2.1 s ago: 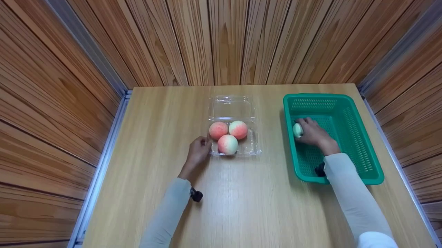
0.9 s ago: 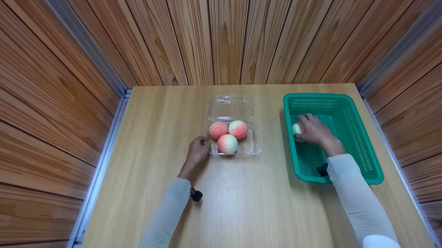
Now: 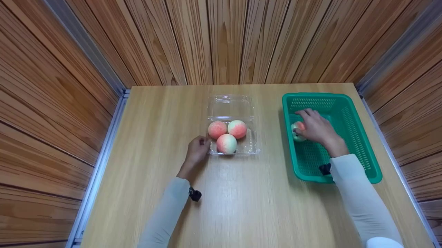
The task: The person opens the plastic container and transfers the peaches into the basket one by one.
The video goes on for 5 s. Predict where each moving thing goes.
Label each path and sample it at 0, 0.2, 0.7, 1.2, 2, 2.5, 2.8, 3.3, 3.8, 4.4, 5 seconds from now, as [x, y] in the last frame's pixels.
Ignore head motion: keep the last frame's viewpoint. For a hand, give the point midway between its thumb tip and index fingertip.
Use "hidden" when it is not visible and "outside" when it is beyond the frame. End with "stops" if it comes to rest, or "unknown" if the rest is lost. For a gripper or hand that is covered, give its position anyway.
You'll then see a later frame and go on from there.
right hand: [298, 122] [297, 121] [293, 119] [286, 119] [273, 120] [265, 121] [259, 123] [253, 125] [248, 127] [242, 131] [239, 133]

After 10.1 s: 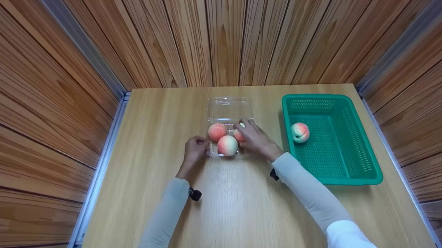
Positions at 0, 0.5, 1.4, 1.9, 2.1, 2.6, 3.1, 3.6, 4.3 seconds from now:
pink and pale green peach: [242, 132] [243, 131] [243, 127] [246, 126] [248, 125] [252, 124] [256, 123] [261, 121] [267, 119]
right hand: [238, 136] [238, 134] [238, 131] [242, 130] [244, 129] [248, 127] [251, 127] [255, 125] [263, 123]

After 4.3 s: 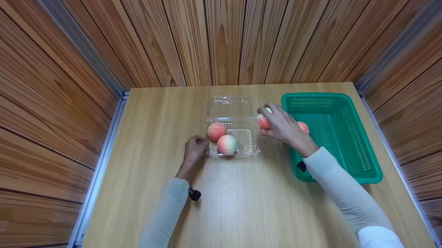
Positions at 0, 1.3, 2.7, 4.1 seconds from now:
pink and pale green peach: [267, 118] [281, 117] [292, 115] [301, 115]
right hand: [262, 122] [277, 120] [288, 117] [297, 117]

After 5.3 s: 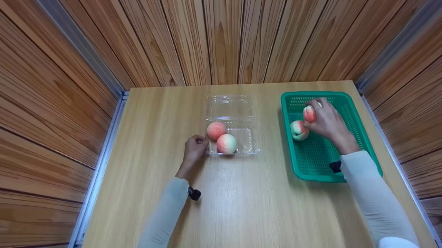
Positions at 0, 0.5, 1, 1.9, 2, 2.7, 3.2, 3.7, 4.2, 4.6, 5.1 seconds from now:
pink and pale green peach: [313, 113] [316, 113] [319, 115] [321, 120] [321, 120] [319, 124] [317, 127] stops
right hand: [309, 114] [312, 113] [315, 114] [317, 119] [317, 120] [317, 124] [313, 126] stops

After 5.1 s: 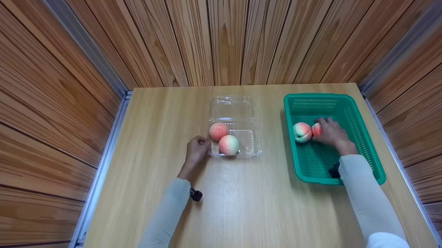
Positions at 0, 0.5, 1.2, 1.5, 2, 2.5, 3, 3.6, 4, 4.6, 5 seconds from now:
right hand: [316, 129] [316, 130] [315, 128] [317, 128] [317, 125] [315, 120] [310, 119] [303, 117] [297, 116] [287, 114] [283, 115]

